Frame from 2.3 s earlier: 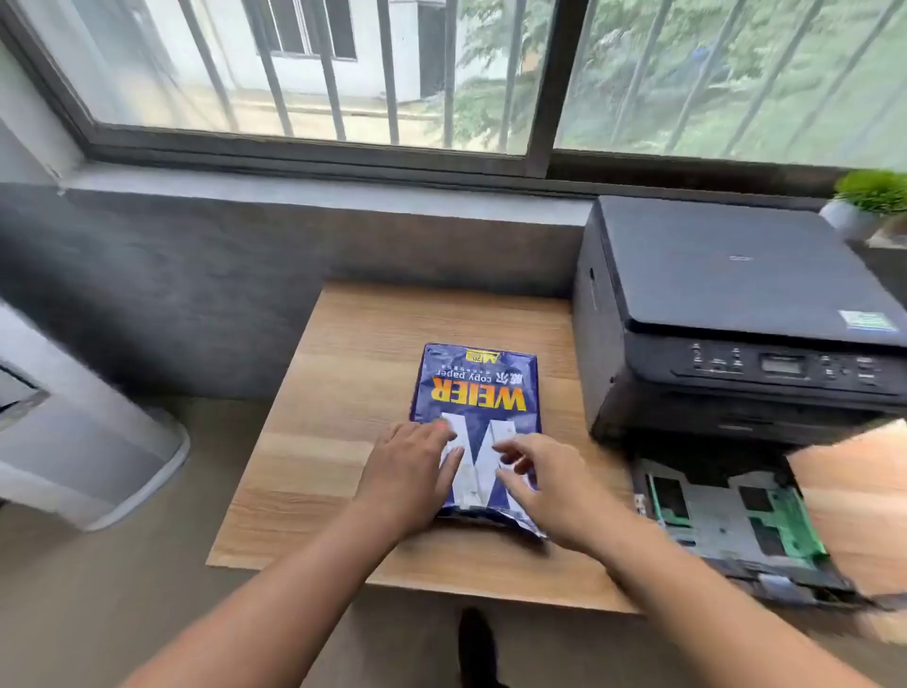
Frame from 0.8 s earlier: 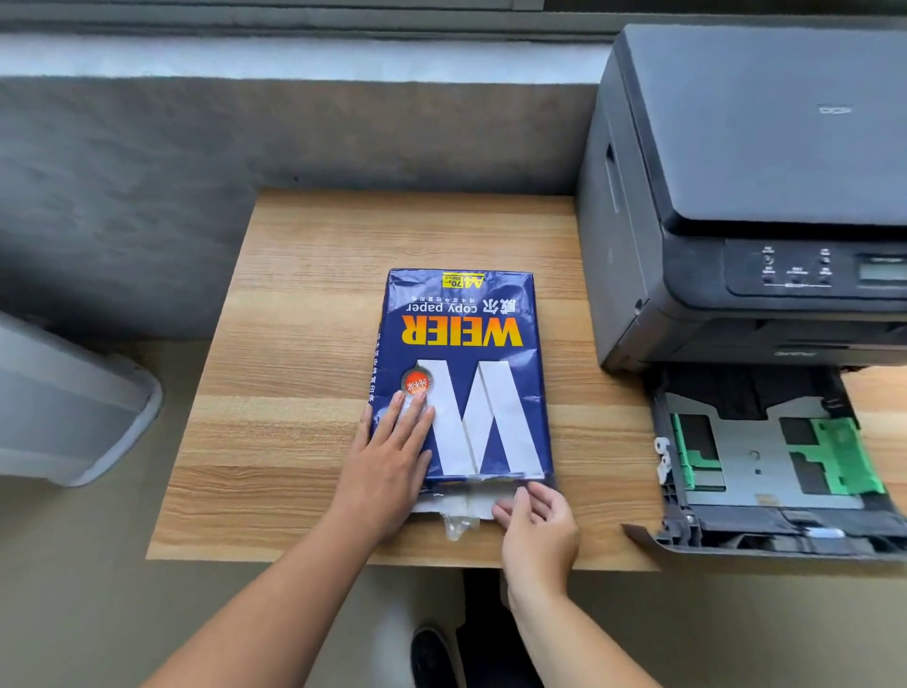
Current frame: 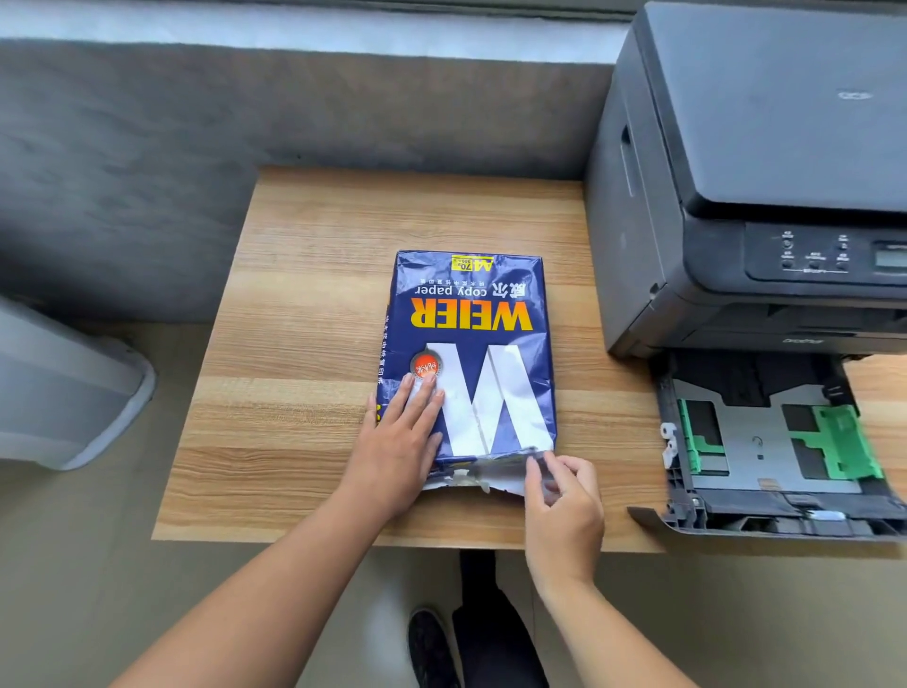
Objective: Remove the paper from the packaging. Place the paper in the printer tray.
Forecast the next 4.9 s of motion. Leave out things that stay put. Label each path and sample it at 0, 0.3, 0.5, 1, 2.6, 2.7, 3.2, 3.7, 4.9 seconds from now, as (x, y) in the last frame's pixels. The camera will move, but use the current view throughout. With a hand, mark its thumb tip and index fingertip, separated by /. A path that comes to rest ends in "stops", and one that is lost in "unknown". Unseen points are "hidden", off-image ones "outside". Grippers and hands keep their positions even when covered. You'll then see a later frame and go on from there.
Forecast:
stack of white paper sheets: hidden hidden hidden (487, 488) hidden hidden (897, 510) (830, 445) (787, 418)
right hand: (534, 464)/(538, 451) (536, 458)/(546, 455) (527, 464)/(539, 454) (536, 489)/(523, 479) unknown

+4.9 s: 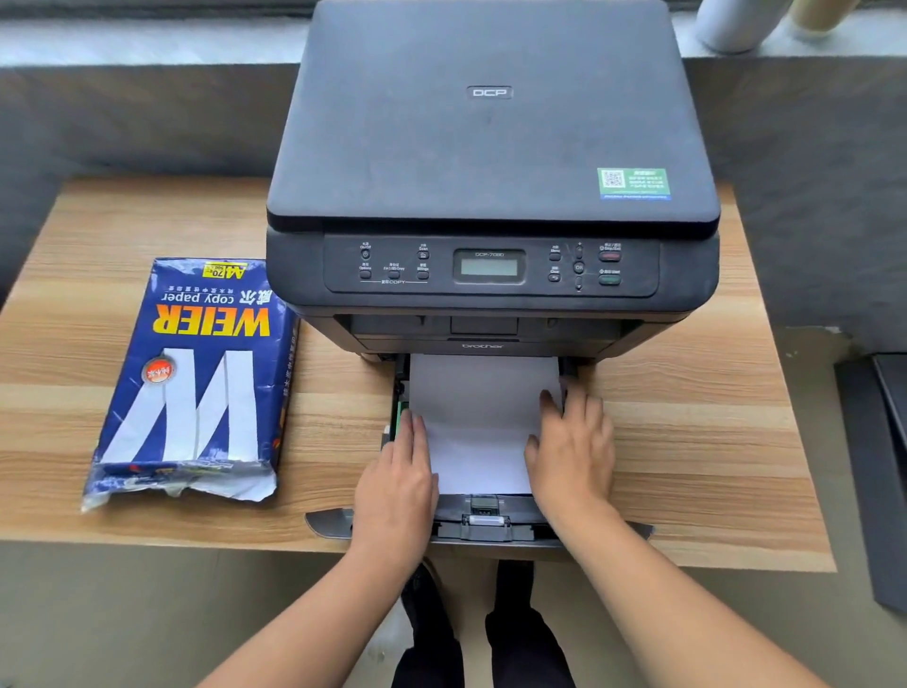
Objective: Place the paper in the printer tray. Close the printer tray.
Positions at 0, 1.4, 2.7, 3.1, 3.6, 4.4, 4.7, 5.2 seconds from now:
black printer paper tray with green guides: (482, 468) (482, 468) (482, 468) (482, 468) (482, 468) (482, 468) (485, 445) (484, 376)
left hand: (434, 475)/(416, 417) (406, 461)/(391, 432) (402, 456)/(396, 452) (396, 460)/(388, 447) (406, 463)/(398, 444) (415, 591)/(418, 586) (434, 555)/(436, 518) (452, 473)/(438, 404)
right hand: (535, 446)/(551, 394) (576, 447)/(576, 444) (568, 449)/(574, 452) (574, 451)/(581, 454) (576, 446)/(580, 449) (574, 566)/(585, 584) (559, 570)/(554, 518) (503, 486)/(530, 405)

